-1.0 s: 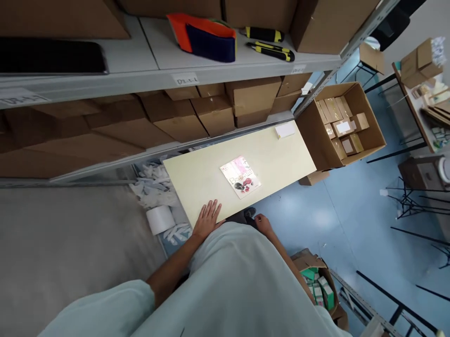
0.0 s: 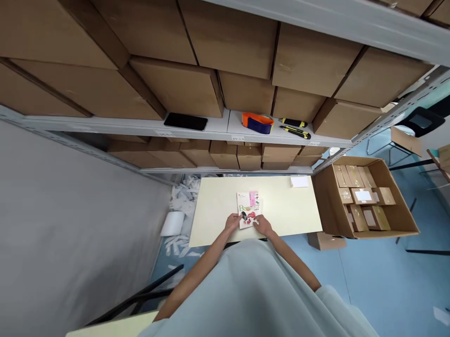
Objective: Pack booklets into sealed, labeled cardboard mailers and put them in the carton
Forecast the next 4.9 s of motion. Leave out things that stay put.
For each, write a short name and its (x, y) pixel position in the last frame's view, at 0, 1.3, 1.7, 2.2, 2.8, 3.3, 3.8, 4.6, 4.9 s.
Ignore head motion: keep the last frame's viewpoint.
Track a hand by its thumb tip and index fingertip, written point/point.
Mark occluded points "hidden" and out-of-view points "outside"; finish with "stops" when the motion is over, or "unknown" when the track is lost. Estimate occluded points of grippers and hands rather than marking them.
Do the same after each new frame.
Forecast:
colorful booklet: (249, 210) (237, 172) (243, 168) (236, 183) (246, 166) (243, 174) (233, 161) (237, 171) (236, 174)
left hand: (247, 213)/(241, 217) (221, 193)/(230, 183) (242, 204)/(242, 192) (206, 202)/(222, 192) (232, 199)/(237, 185) (211, 192)/(221, 180) (210, 186)/(213, 175) (204, 183)/(203, 164) (197, 174)/(212, 175)
right hand: (254, 223)/(253, 219) (260, 182)/(260, 170) (221, 196)/(230, 181) (246, 196)/(244, 189) (219, 201)/(227, 180) (255, 186)/(249, 180) (255, 174)/(271, 153) (258, 182)/(267, 158) (261, 169)/(255, 172)

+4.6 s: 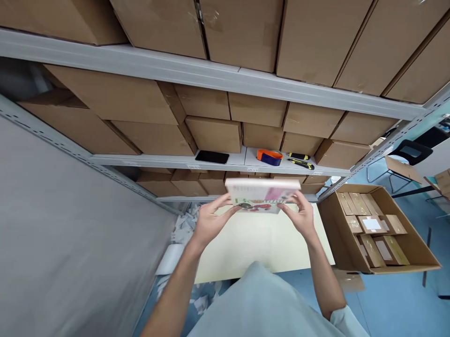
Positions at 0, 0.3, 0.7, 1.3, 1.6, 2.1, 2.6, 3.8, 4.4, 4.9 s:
colorful booklet: (262, 196) (259, 199) (258, 199) (268, 201) (275, 209) (265, 239) (259, 246) (261, 245) (262, 244) (253, 242)
left hand: (239, 206)/(237, 191) (234, 199)/(241, 200) (233, 195)/(244, 198) (274, 232)/(273, 212) (284, 239)/(288, 222) (254, 249)/(252, 246) (245, 251)/(244, 250) (248, 250)/(249, 249) (248, 253)/(250, 249) (250, 243)/(253, 242)
right hand: (279, 204)/(286, 185) (281, 194)/(274, 197) (283, 195)/(273, 202) (267, 201)/(264, 199) (283, 202)/(256, 202) (275, 243)/(277, 244) (266, 249)/(267, 250) (275, 241)/(275, 244) (273, 243)/(272, 244) (255, 242)/(255, 243)

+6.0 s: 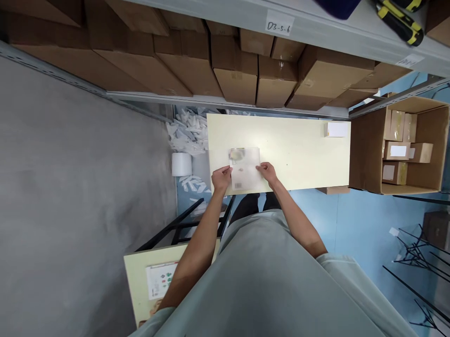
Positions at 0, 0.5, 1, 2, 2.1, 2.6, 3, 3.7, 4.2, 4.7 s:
colorful booklet: (245, 168) (269, 167) (313, 164) (310, 166) stops
yellow and black utility knife: (399, 22) (399, 22) (399, 22) (399, 22) (399, 22) (399, 22) (390, 19) (314, 149) (301, 153) (300, 158)
translucent wrapping sheet: (243, 168) (270, 167) (316, 163) (315, 167) (315, 167) (315, 167) (315, 167) (315, 167) (311, 163) (311, 163)
left hand: (231, 169)/(232, 167) (252, 166)/(251, 165) (296, 163)/(296, 162) (295, 160)/(296, 159) (297, 151)/(299, 150) (353, 67)/(359, 60) (367, 58)/(375, 50) (286, 160)/(288, 157) (288, 148)/(286, 151) (289, 149)/(286, 151)
right hand: (256, 166)/(259, 167) (276, 166)/(275, 165) (318, 163)/(317, 161) (320, 156)/(320, 152) (323, 149)/(323, 144) (385, 52)/(389, 33) (395, 38)/(398, 18) (316, 158)/(317, 150) (303, 161)/(303, 153) (304, 166)/(302, 159)

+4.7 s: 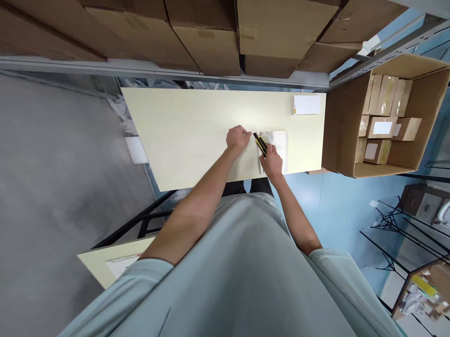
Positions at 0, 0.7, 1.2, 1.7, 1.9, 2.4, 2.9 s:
yellow and black utility knife: (261, 145) (260, 161) (261, 178) (268, 189) (283, 170) outside outside
left hand: (249, 133)/(246, 135) (250, 133)/(247, 136) (251, 134)/(247, 136) (255, 145)/(250, 142) (258, 149)/(257, 149) (369, 10)/outside (290, 80)/(296, 69)
right hand: (265, 155)/(264, 146) (265, 171)/(264, 161) (266, 191)/(265, 181) (272, 198)/(272, 188) (285, 179)/(288, 167) (355, 14)/outside outside

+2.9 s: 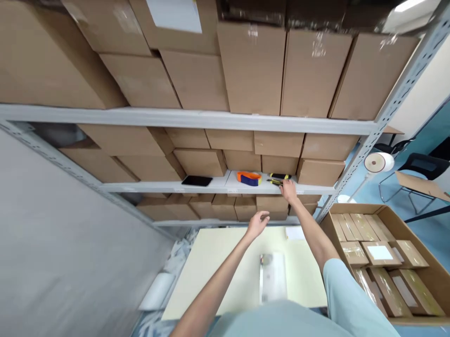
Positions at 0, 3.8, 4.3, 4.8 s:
colorful booklet: (274, 277) (251, 245) (230, 249) (205, 254)
translucent wrapping sheet: (272, 277) (248, 244) (226, 248) (202, 253)
left hand: (268, 217)/(270, 214) (241, 247)/(248, 245) (220, 250)/(225, 248) (197, 252)/(196, 254)

